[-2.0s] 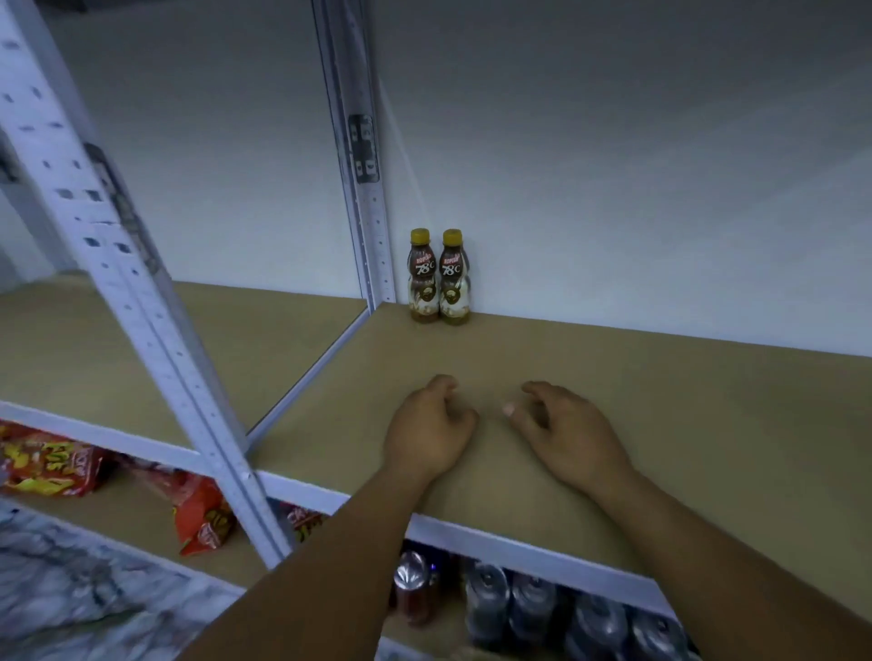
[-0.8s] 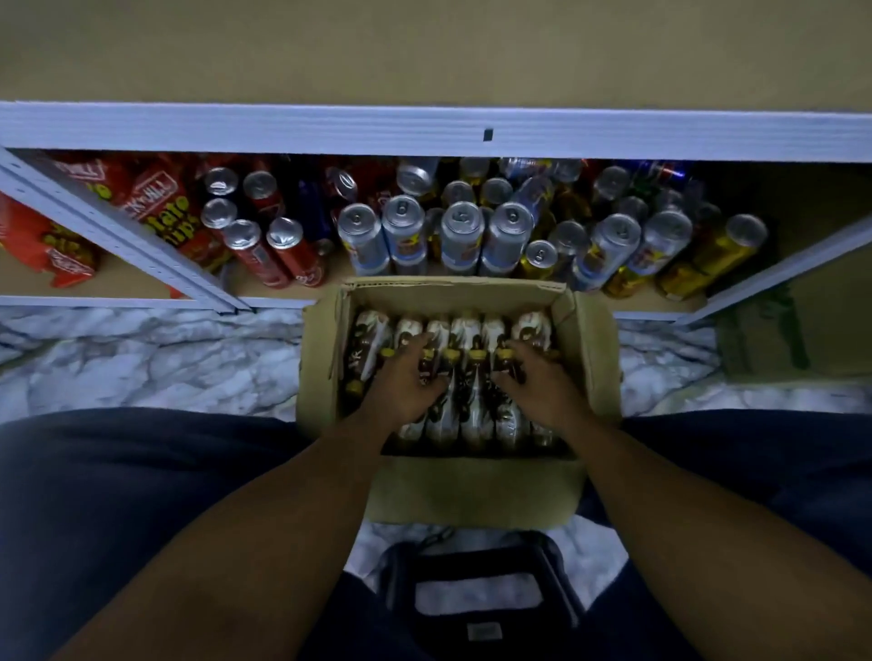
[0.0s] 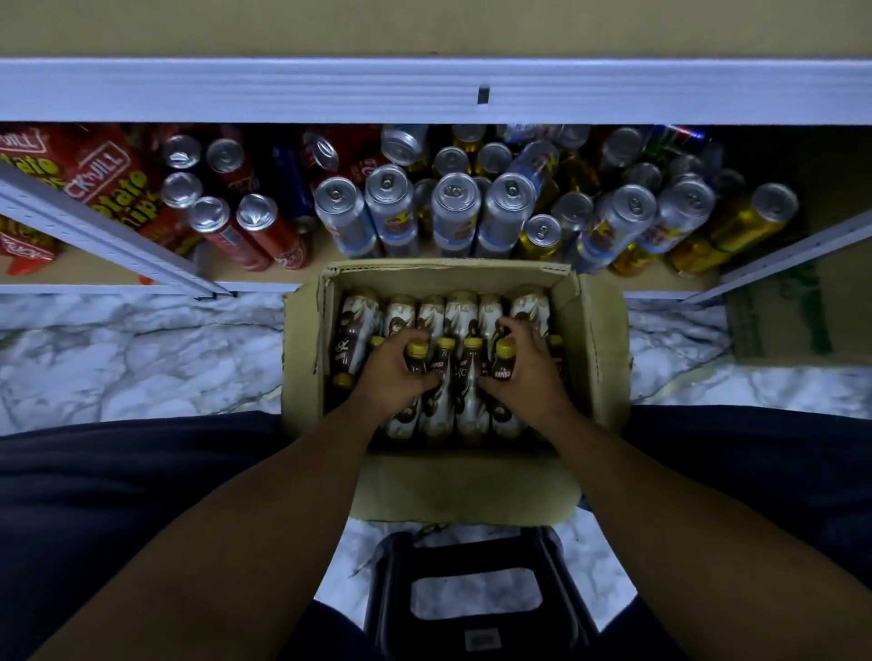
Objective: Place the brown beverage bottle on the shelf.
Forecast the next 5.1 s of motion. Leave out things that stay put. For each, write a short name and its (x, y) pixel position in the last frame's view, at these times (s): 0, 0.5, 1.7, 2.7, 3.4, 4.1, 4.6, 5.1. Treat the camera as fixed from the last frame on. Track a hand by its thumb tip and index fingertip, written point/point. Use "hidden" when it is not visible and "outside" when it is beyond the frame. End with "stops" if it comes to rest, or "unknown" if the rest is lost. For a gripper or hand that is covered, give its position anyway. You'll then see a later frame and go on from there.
brown coffee bottle with yellow cap: (407, 390) (399, 379) outside outside outside outside outside outside
brown coffee bottle with yellow cap: (505, 388) (510, 381) outside outside outside outside outside outside
left hand: (437, 380)/(428, 340) (423, 377)/(393, 330) outside outside outside outside outside outside
right hand: (476, 378)/(498, 322) (488, 379)/(514, 333) outside outside outside outside outside outside

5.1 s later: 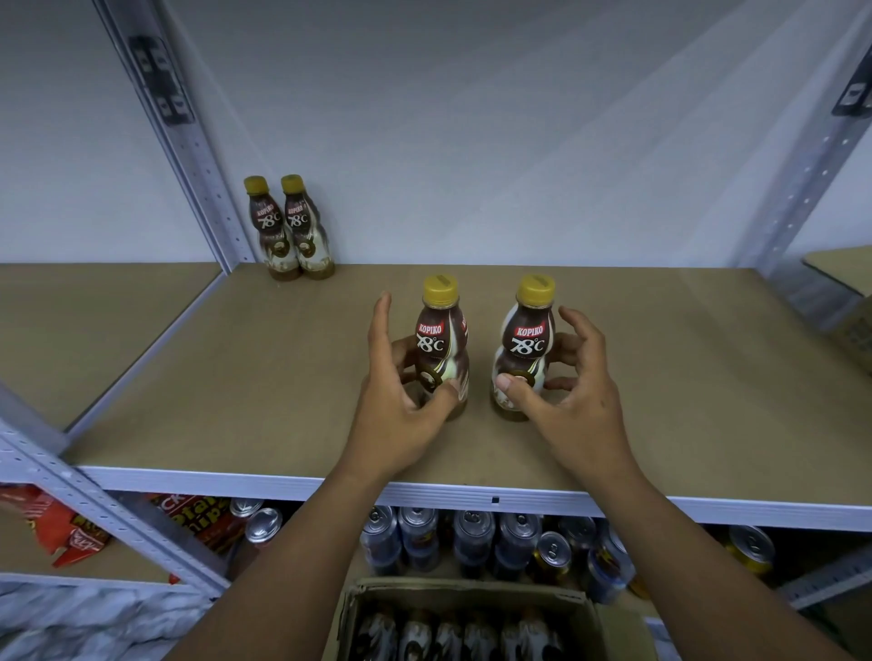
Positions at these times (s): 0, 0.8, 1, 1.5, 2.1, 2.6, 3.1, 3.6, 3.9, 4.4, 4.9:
brown coffee bottle with yellow cap: (441, 348) (453, 341) (453, 340) (453, 338) (453, 339) (429, 312) (409, 271) (405, 245) (405, 237) stops
brown coffee bottle with yellow cap: (525, 348) (516, 342) (512, 341) (513, 339) (509, 340) (480, 310) (453, 268) (446, 243) (445, 235) stops
left hand: (456, 382)/(384, 295) (474, 380)/(396, 294) (474, 379)/(400, 293) (479, 370)/(411, 273) (465, 357)/(445, 263) (438, 319)/(419, 236) (413, 268)/(395, 195) (404, 242)/(389, 175) (405, 237)/(388, 171) (403, 237)/(387, 171) (410, 278)/(354, 230)
right hand: (500, 380)/(562, 309) (496, 381)/(549, 307) (495, 379)/(547, 307) (498, 357)/(559, 282) (497, 361)/(527, 267) (468, 320)/(488, 238) (436, 267)/(454, 195) (429, 242)/(443, 177) (428, 236)/(444, 172) (428, 235)/(446, 171) (429, 267)/(484, 209)

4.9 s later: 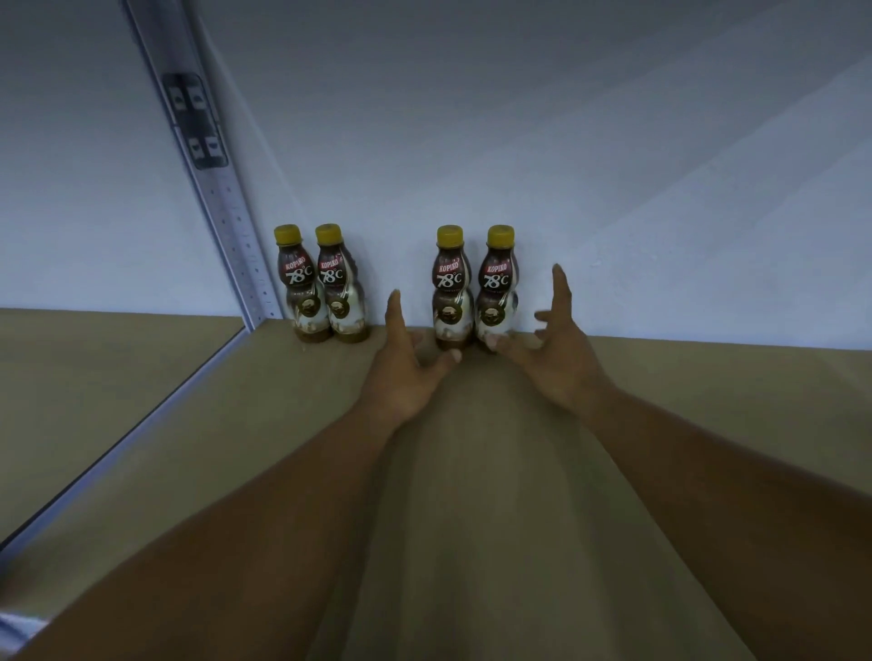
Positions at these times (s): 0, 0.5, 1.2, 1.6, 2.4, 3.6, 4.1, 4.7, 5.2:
brown coffee bottle with yellow cap: hidden hidden outside outside outside outside hidden outside (560, 537)
brown coffee bottle with yellow cap: hidden hidden outside outside outside outside hidden outside (729, 540)
left hand: (462, 350)/(396, 288) (496, 566)/(470, 528) outside outside outside outside outside (546, 602)/(514, 449) (574, 498)/(519, 373)
right hand: (488, 338)/(559, 267) (553, 559)/(570, 524) outside outside outside outside outside (716, 611)/(807, 464) (654, 511)/(736, 394)

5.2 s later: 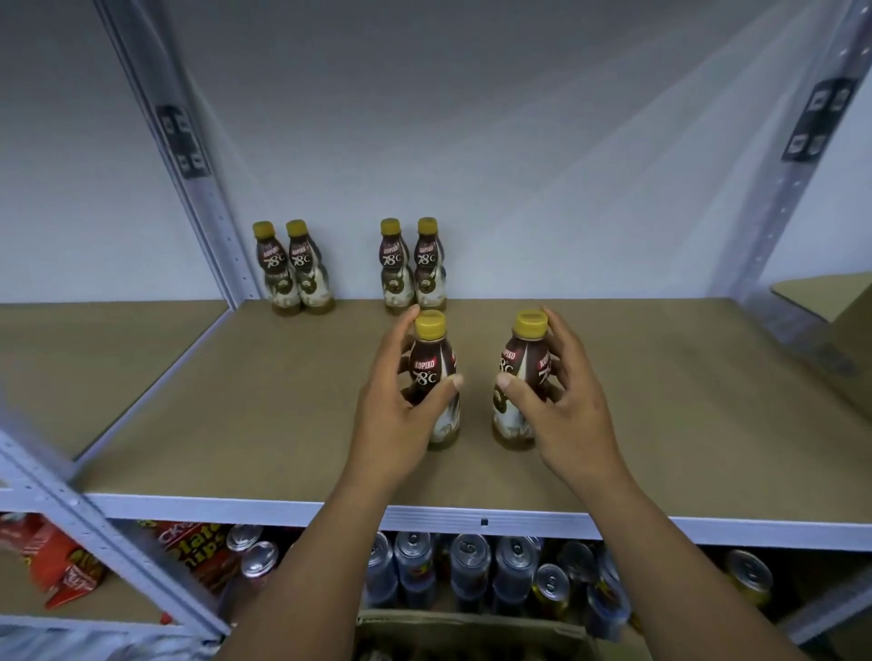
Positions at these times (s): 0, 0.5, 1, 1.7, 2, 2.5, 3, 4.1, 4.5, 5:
brown coffee bottle with yellow cap: (433, 379) (433, 373) (431, 370) (433, 370) (435, 370) (437, 368) (436, 367) (445, 364) (453, 365) (453, 366)
brown coffee bottle with yellow cap: (520, 379) (521, 375) (522, 374) (519, 375) (520, 373) (514, 368) (514, 367) (509, 365) stops
left hand: (456, 377)/(418, 305) (469, 412)/(389, 333) (452, 409)/(389, 336) (455, 403)/(381, 335) (453, 403)/(383, 335) (451, 400)/(386, 336) (458, 405)/(387, 334) (453, 401)/(399, 335) (463, 402)/(408, 333) (466, 401)/(409, 328)
right hand: (500, 381)/(540, 312) (484, 410)/(552, 345) (495, 411)/(547, 351) (485, 406)/(551, 341) (486, 406)/(550, 341) (491, 402)/(545, 338) (498, 404)/(559, 335) (497, 404)/(553, 334) (491, 404)/(548, 333) (489, 400)/(548, 328)

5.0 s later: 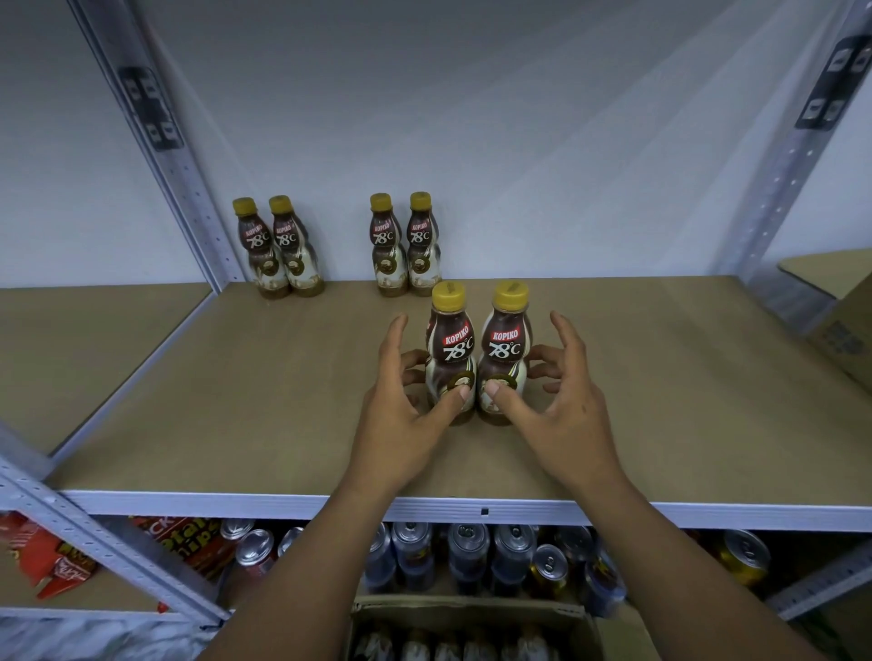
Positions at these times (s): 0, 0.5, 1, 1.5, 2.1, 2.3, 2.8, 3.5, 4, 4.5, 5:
brown coffee bottle with yellow cap: (451, 352) (450, 350) (458, 340) (500, 297) (516, 259) (519, 253) (520, 247) stops
brown coffee bottle with yellow cap: (504, 352) (503, 349) (508, 340) (543, 298) (556, 257) (557, 251) stops
left hand: (465, 387)/(404, 311) (459, 371)/(437, 276) (472, 359)/(453, 268) (513, 306)/(508, 226) (532, 261)/(522, 193) (535, 255)/(523, 189) (535, 253)/(525, 186) (537, 252)/(527, 186) (538, 302)/(488, 245) (496, 448)/(476, 426) outside/(423, 632)
right hand: (489, 386)/(551, 309) (493, 370)/(525, 274) (501, 355)/(532, 266) (536, 307)/(565, 230) (550, 259)/(581, 191) (554, 255)/(583, 188) (556, 251)/(586, 186) (557, 252)/(587, 187) (558, 294)/(606, 250) (540, 449)/(554, 418) outside/(519, 635)

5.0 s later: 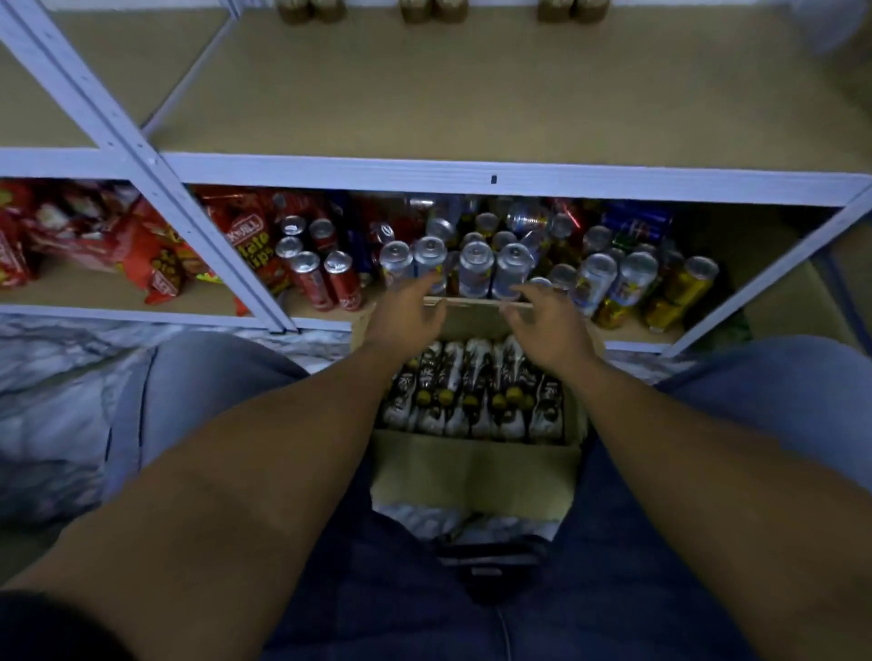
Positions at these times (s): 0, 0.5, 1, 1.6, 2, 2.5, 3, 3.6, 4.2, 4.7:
brown coffee bottle with yellow cap: (399, 340) (399, 340) (403, 340) (409, 340) (416, 326) (439, 263) (453, 63) (457, 26) (460, 23) (459, 34)
brown coffee bottle with yellow cap: (521, 360) (521, 360) (517, 359) (522, 358) (523, 336) (534, 256) (573, 57) (557, 43) (556, 36) (555, 50)
left hand: (444, 303)/(441, 279) (425, 364)/(410, 338) (422, 356)/(400, 328) (416, 358)/(399, 326) (427, 325)/(401, 303) (456, 252)/(437, 212) (481, 44)/outside (482, 8)/outside (479, 48)/outside (467, 87)/(423, 4)
right hand: (503, 306)/(510, 289) (502, 359)/(522, 340) (496, 365)/(529, 340) (512, 364)/(539, 336) (513, 333)/(541, 310) (521, 241)/(549, 205) (538, 25)/outside (535, 18)/outside (540, 16)/outside (516, 71)/(592, 5)

